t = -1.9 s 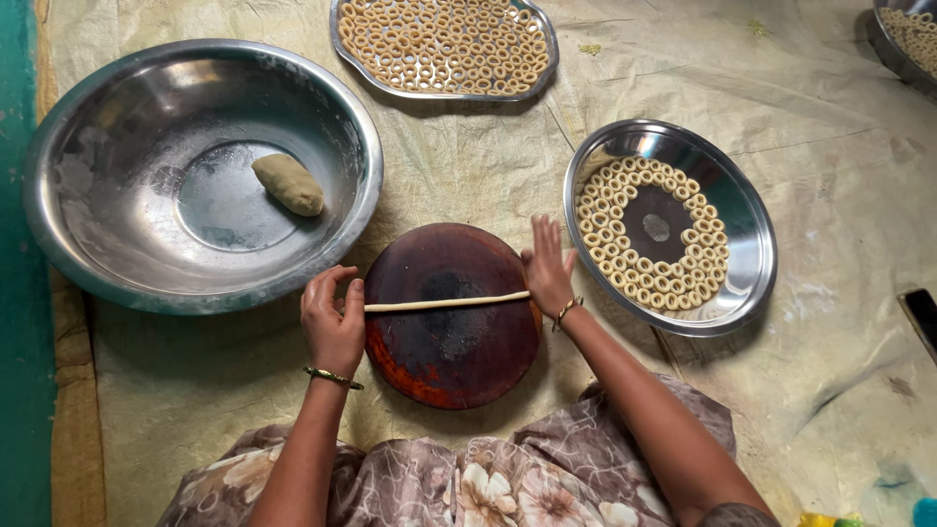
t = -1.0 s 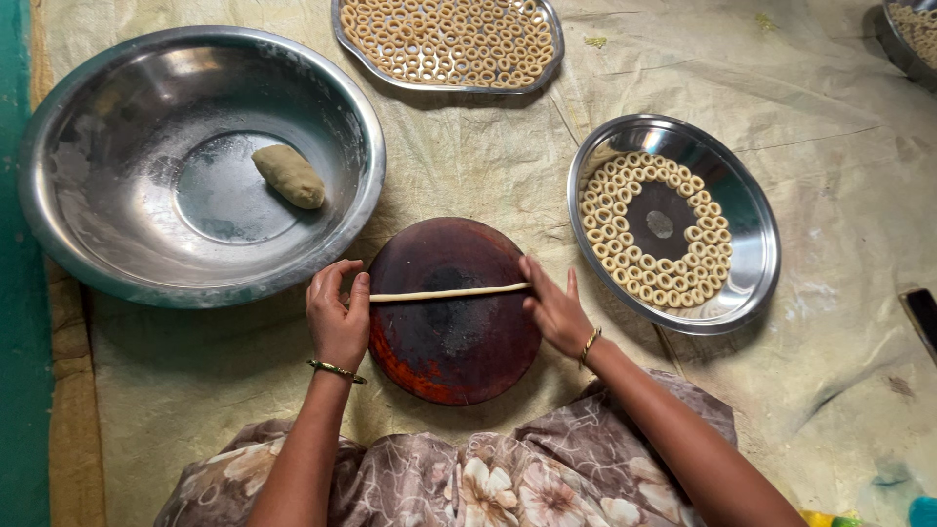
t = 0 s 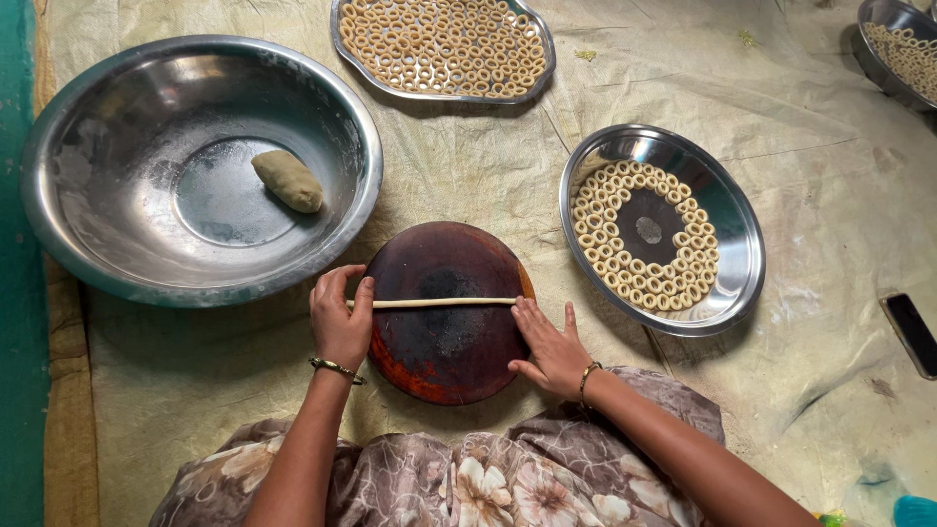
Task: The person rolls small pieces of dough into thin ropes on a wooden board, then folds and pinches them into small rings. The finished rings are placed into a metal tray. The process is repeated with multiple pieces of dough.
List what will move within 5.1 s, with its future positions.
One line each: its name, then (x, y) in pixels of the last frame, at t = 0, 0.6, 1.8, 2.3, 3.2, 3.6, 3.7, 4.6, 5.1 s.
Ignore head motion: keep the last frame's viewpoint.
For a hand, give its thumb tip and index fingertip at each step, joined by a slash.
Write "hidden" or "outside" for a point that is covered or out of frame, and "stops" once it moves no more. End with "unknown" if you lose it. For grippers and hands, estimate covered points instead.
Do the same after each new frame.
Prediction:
thin dough rope: (436, 302) (442, 304) (446, 291) (452, 296) (447, 305) (440, 281) (441, 291) (447, 300) (444, 318)
left hand: (368, 279)/(362, 272) (361, 287)/(354, 268) (374, 304)/(378, 296) (374, 301)/(367, 281) (379, 297)/(371, 281) (379, 297)/(373, 282) (379, 298)/(373, 283) (389, 304)/(381, 289) (464, 325)/(462, 302)
right hand: (510, 360)/(517, 306) (493, 314)/(494, 276) (516, 286)/(514, 283) (540, 300)/(538, 285) (507, 355)/(519, 302) (498, 325)/(513, 275) (502, 344)/(514, 290) (513, 347)/(526, 296) (530, 318)/(531, 282)

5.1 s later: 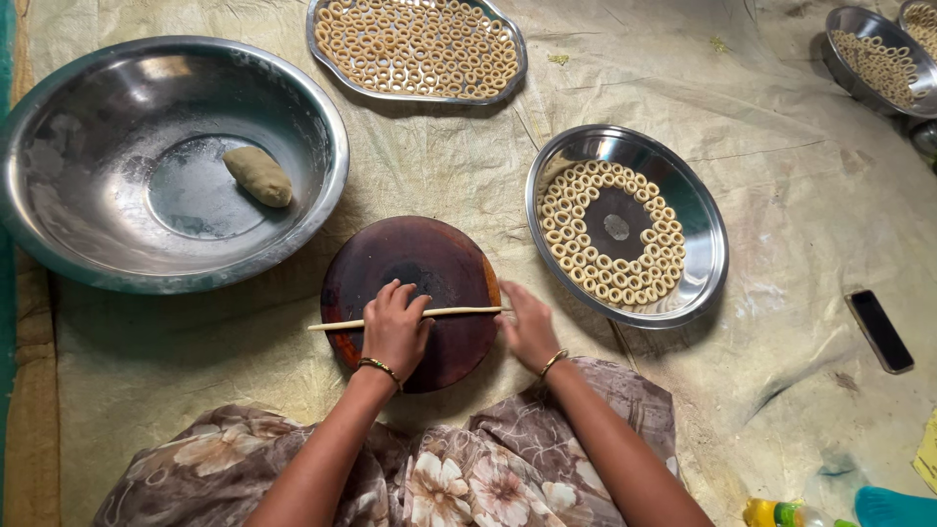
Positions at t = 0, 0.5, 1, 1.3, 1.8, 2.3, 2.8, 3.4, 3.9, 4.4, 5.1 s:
thin dough rope: (410, 315) (416, 319) (418, 317) (417, 323) (409, 321) (399, 306) (402, 306) (404, 307) (394, 317) (390, 321) (380, 324)
left hand: (428, 321)/(426, 299) (453, 319)/(449, 300) (477, 304)/(477, 305) (478, 306)/(481, 299) (398, 320)/(402, 316) (423, 312)/(420, 290) (458, 296)/(455, 298) (459, 298)/(453, 298) (449, 283)/(453, 292) (458, 290)/(461, 292) (452, 295)/(451, 306)
right hand: (497, 316)/(499, 280) (508, 311)/(510, 281) (515, 307)/(513, 299) (520, 304)/(516, 296) (511, 302)/(509, 294) (493, 295)/(491, 289) (505, 291)/(500, 282) (507, 291)/(502, 281) (480, 301)/(481, 298) (462, 299)/(468, 298) (468, 292)/(475, 298)

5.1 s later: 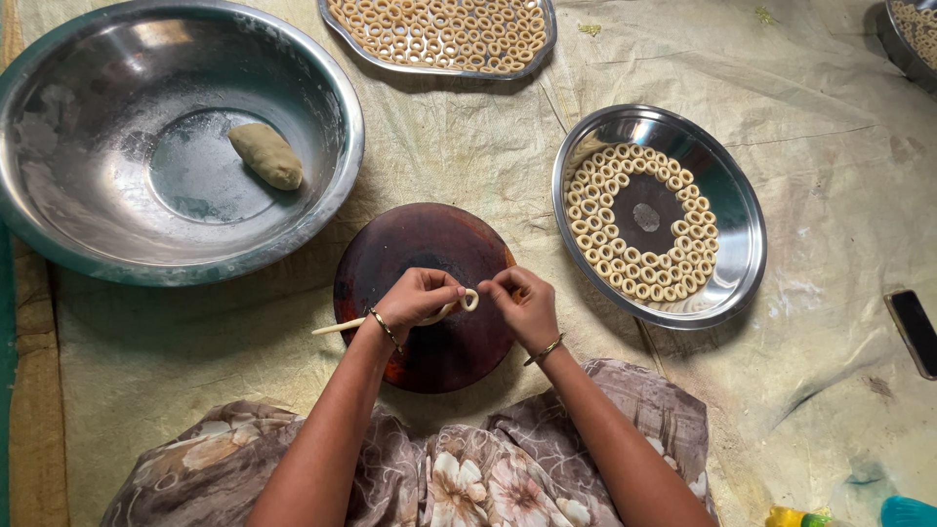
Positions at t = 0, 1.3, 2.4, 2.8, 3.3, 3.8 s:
small dough ring: (468, 300) (492, 297) (446, 326) (440, 314) (454, 303) (441, 302)
left hand: (464, 289)/(463, 300) (460, 286)/(454, 266) (443, 325)/(437, 322) (434, 309)/(436, 311) (448, 310)/(452, 312) (431, 298)/(442, 301)
right hand: (481, 287)/(489, 293) (495, 296)/(491, 287) (482, 318)/(479, 292) (452, 318)/(450, 302) (459, 304)/(459, 289) (466, 304)/(462, 294)

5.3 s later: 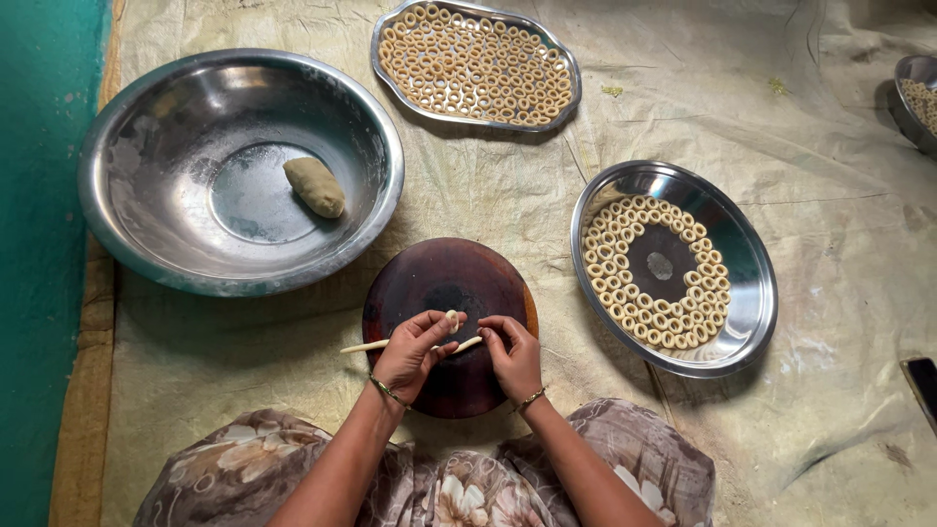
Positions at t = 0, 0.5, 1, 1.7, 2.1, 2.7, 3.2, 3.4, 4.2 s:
small dough ring: (452, 321) (480, 324) (466, 324) (471, 332) (473, 330) (468, 328) (466, 324) (466, 326) (454, 321)
left hand: (446, 320)/(451, 322) (466, 329)/(477, 330) (462, 324)/(465, 326) (462, 325)/(471, 333) (467, 333)/(473, 338) (455, 319)/(472, 324) (462, 337)/(468, 323) (462, 329)/(468, 324) (445, 310)/(459, 322)

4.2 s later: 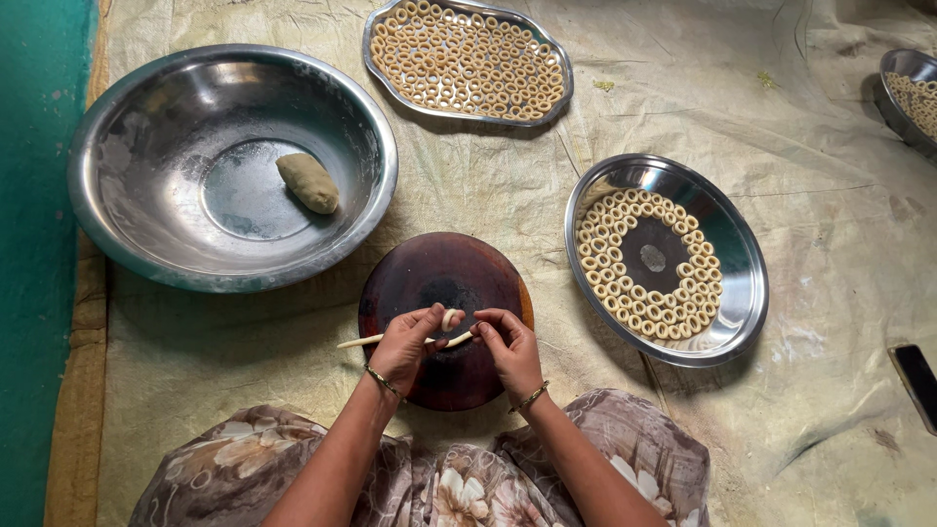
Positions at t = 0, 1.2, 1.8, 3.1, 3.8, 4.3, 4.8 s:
thin dough rope: (407, 340) (411, 337) (413, 337) (422, 332) (415, 338) (437, 337) (426, 326)
small dough ring: (449, 319) (474, 315) (478, 316) (704, 249) (705, 261) hidden hidden
left hand: (441, 308)/(455, 319) (472, 324)/(476, 313) (501, 349)/(483, 316) (428, 330)/(427, 307) (416, 336)/(417, 324) (404, 307)/(404, 296) (387, 337)/(382, 310)
right hand: (482, 325)/(476, 316) (482, 323)/(482, 313) (492, 318)/(489, 313) (698, 250)/(702, 247) (705, 265)/(701, 261) (667, 253)/(664, 248) (492, 331)/(490, 310)

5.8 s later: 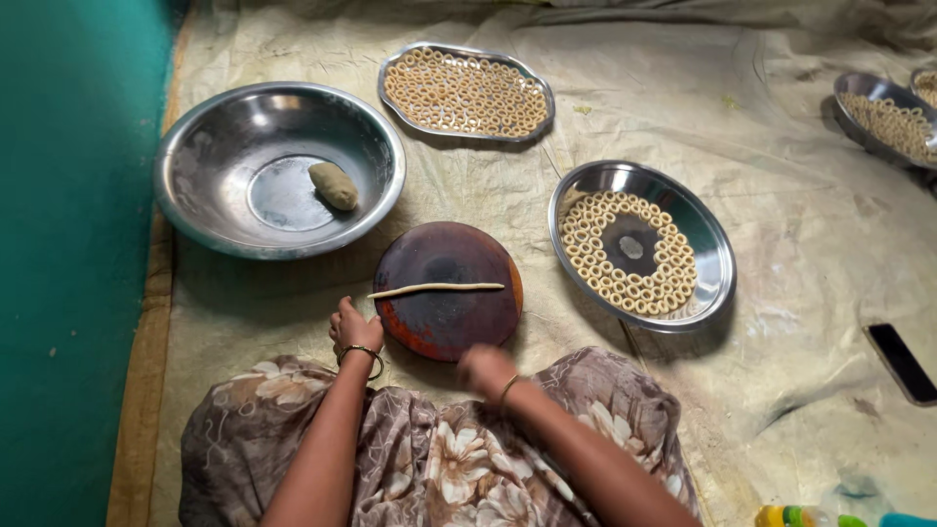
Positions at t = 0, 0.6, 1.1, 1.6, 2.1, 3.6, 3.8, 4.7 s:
thin dough rope: (436, 287) (436, 287) (436, 287) (436, 287) (434, 276) (423, 258) (427, 271) (432, 271)
left hand: (378, 320)/(346, 300) (391, 325)/(360, 304) (406, 318)/(394, 306) (353, 260)/(342, 256) (352, 242)/(348, 233) (364, 249)/(367, 247) stops
right hand: (471, 382)/(466, 379) (447, 445)/(449, 441) (438, 435)/(428, 429) (415, 348)/(405, 327) (391, 258)/(406, 231) (443, 218)/(457, 200) (438, 250)/(451, 227) (463, 231)/(472, 214)

